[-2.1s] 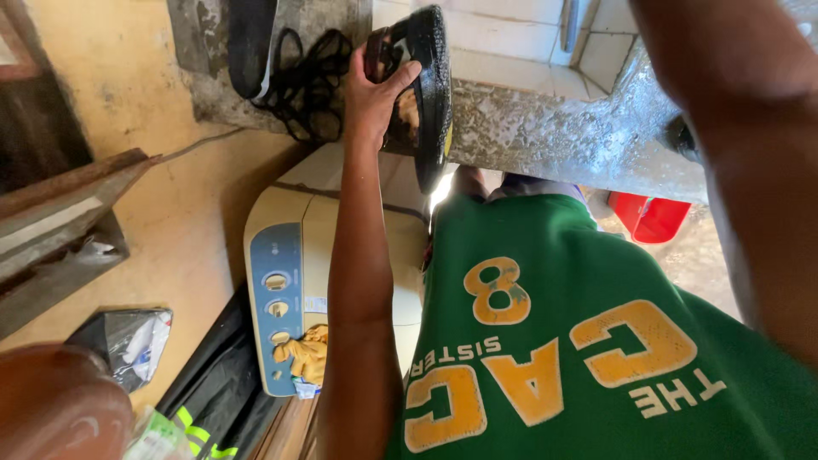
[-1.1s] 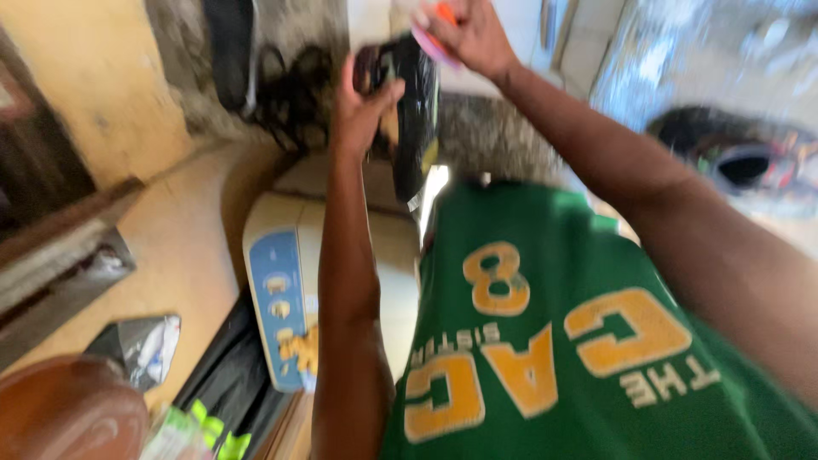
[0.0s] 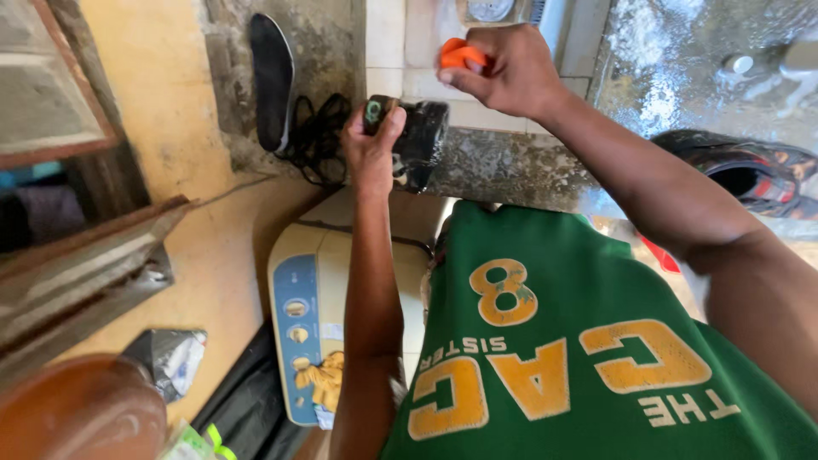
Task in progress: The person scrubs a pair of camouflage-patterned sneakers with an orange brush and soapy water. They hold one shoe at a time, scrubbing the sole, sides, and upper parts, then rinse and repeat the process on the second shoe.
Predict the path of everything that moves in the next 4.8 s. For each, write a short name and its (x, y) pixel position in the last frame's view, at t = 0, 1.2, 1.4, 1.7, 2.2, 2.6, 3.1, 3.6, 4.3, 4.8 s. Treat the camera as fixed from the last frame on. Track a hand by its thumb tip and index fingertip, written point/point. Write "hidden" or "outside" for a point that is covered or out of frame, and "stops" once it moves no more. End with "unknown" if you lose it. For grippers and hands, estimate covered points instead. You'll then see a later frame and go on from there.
camouflage sneaker: (412, 138) (387, 164) (376, 180) (392, 180) (400, 179) (389, 111) (385, 116) (375, 122) (352, 125) (398, 128)
orange scrub brush: (460, 57) (460, 128) (394, 144) (465, 133) (514, 104) (610, 137) (623, 139) (617, 134) (610, 137) (627, 133)
left hand: (395, 111)/(392, 107) (310, 153)/(340, 124) (318, 166)/(349, 133) (321, 167)/(356, 139) (351, 170)/(352, 147) (429, 186)/(414, 179) (428, 160)/(394, 156) (373, 125)/(381, 118) (282, 169)/(315, 117) (420, 134)/(431, 123)
right hand: (424, 85)/(432, 81) (434, 141)/(447, 131) (400, 161)/(398, 151) (442, 139)/(458, 147) (501, 94)/(536, 96) (602, 125)/(638, 117) (614, 118)/(653, 120) (597, 128)/(628, 129) (586, 135)/(616, 137) (607, 122)/(644, 123)

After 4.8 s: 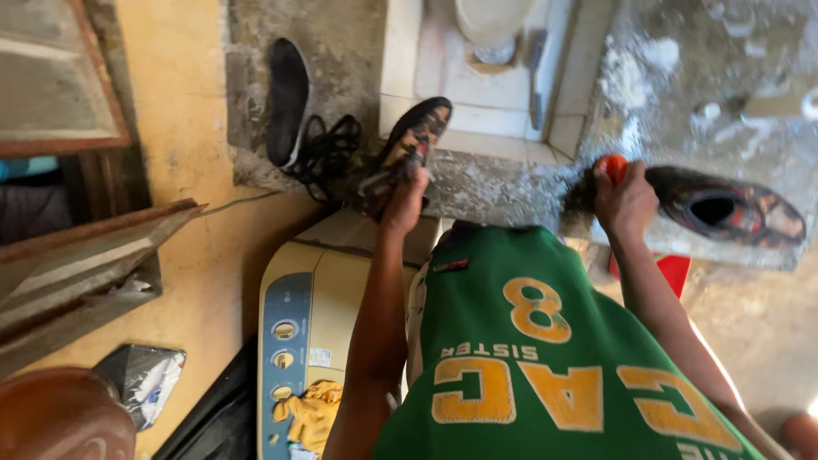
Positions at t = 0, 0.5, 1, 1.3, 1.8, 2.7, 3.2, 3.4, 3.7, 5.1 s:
camouflage sneaker: (399, 156) (421, 173) (412, 154) (416, 128) (441, 120) (420, 118) (411, 129) (406, 150) (414, 145) (436, 140)
left hand: (421, 162)/(429, 154) (468, 179)/(452, 152) (417, 151)/(433, 141) (342, 130)/(411, 116) (364, 122)/(435, 112) (359, 101)/(412, 97) (342, 118)/(393, 113) (339, 142)/(384, 133) (352, 133)/(404, 123) (360, 142)/(429, 121)
right hand: (592, 160)/(624, 164) (603, 152)/(643, 153) (604, 154)/(641, 157) (613, 153)/(640, 138) (615, 154)/(642, 126) (782, 103)/outside (732, 141)/(799, 118) (680, 140)/(691, 141) (562, 107)/(575, 101) unknown

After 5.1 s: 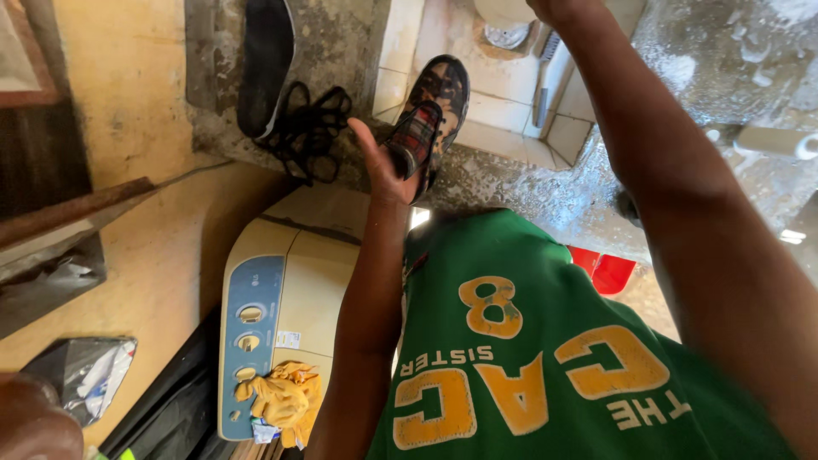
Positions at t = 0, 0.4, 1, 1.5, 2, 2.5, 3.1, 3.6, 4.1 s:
camouflage sneaker: (428, 121) (428, 119) (419, 125) (431, 108) (423, 124) (397, 156) (399, 165) (407, 151) (424, 149)
orange scrub brush: hidden hidden (442, 77) (406, 120) (458, 65) (439, 62) (458, 124) (443, 96) (424, 58)
left hand: (346, 115)/(422, 98) (345, 105)/(426, 88) (342, 108)/(411, 93) (346, 101)/(426, 93) (346, 95)/(431, 90) (485, 169)/(463, 123) (487, 194)/(460, 133) (489, 195)/(451, 140) (346, 126)/(411, 108)

